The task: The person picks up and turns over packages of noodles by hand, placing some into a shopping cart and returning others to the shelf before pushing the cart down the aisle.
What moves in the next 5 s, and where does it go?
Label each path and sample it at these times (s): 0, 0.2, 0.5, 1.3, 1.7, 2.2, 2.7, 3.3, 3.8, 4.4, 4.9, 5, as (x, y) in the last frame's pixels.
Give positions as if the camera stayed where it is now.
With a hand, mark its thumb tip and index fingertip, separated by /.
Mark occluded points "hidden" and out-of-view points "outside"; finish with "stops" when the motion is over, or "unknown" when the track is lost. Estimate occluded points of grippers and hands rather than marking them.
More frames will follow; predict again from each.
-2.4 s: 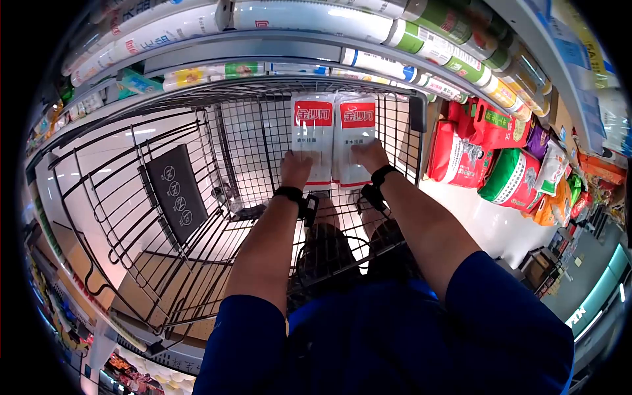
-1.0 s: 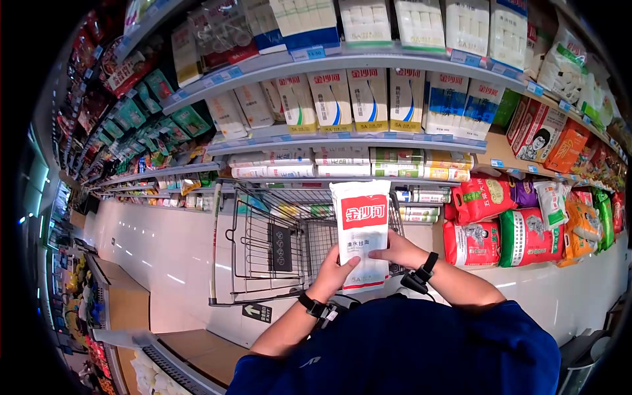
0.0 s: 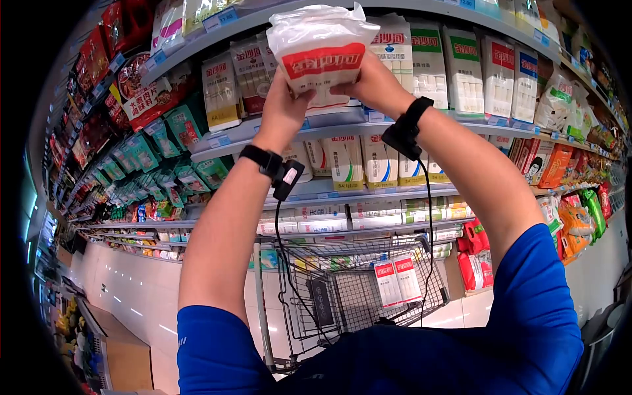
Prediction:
pair of red-and-white noodle packs: (322, 61) (320, 64) (325, 63) (344, 116) hidden hidden hidden hidden hidden hidden hidden hidden
red-and-white noodle pack: (387, 283) (387, 283) (387, 283) (387, 283) (387, 283) (386, 281) (379, 289) (377, 270) (340, 130) (331, 74) stops
left hand: (314, 91)/(304, 66) (319, 85)/(310, 71) (323, 78)/(316, 70) (336, 139)/(326, 126) (365, 281)/(366, 282) (386, 283)/(383, 282) (383, 288)/(379, 288) (377, 276)/(378, 270) (343, 162)/(341, 138) (325, 90)/(316, 79) (325, 81)/(316, 84) (328, 90)/(319, 91)
right hand: (333, 88)/(330, 64) (337, 80)/(340, 62) (341, 77)/(350, 47) (399, 211)/(397, 206) (399, 277)/(404, 275) (384, 277)/(386, 277) (385, 280)/(385, 290) (386, 271)/(386, 265) (376, 151)/(372, 131) (353, 83)/(354, 73) (355, 109)/(355, 93) (373, 157)/(371, 148)

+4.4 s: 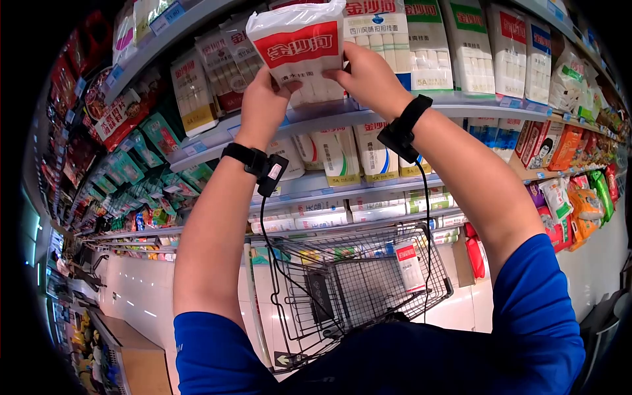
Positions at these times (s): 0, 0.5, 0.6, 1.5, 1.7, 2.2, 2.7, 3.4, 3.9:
red-and-white noodle pack: (410, 267) (410, 267) (410, 267) (407, 265) (407, 262) (391, 275) (340, 234) (251, 72) (258, 59)
left hand: (298, 78)/(287, 65) (300, 66)/(291, 71) (306, 76)/(296, 79) (398, 269)/(395, 268) (406, 268)/(401, 269) (391, 271)/(392, 274) (334, 239)/(334, 230) (246, 85)/(232, 80) (256, 76)/(241, 77)
right hand: (331, 65)/(332, 53) (335, 100)/(335, 79) (363, 158)/(360, 147) (411, 266)/(415, 265) (409, 263)/(413, 267) (391, 270)/(392, 275) (343, 229)/(344, 224) (271, 72)/(269, 51) (323, 150)/(319, 126)

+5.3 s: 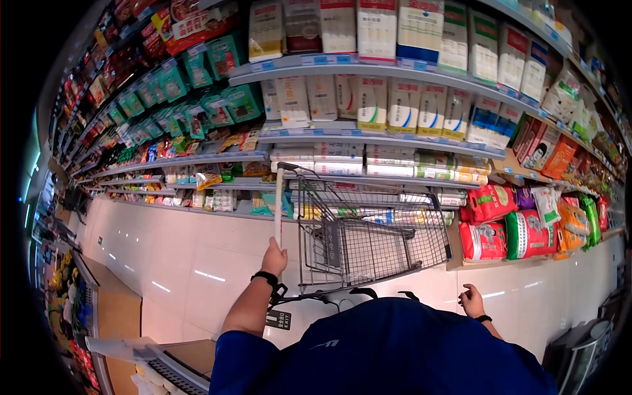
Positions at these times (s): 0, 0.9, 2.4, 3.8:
wire shopping cart: (365, 233) (405, 258) (459, 329) (497, 337)
left hand: (283, 248)/(275, 239) (337, 265)/(328, 252) (419, 327)/(427, 324) (483, 332)/(483, 327)
right hand: (462, 293)/(463, 285) (473, 337)/(476, 330) (383, 379)/(399, 371) outside

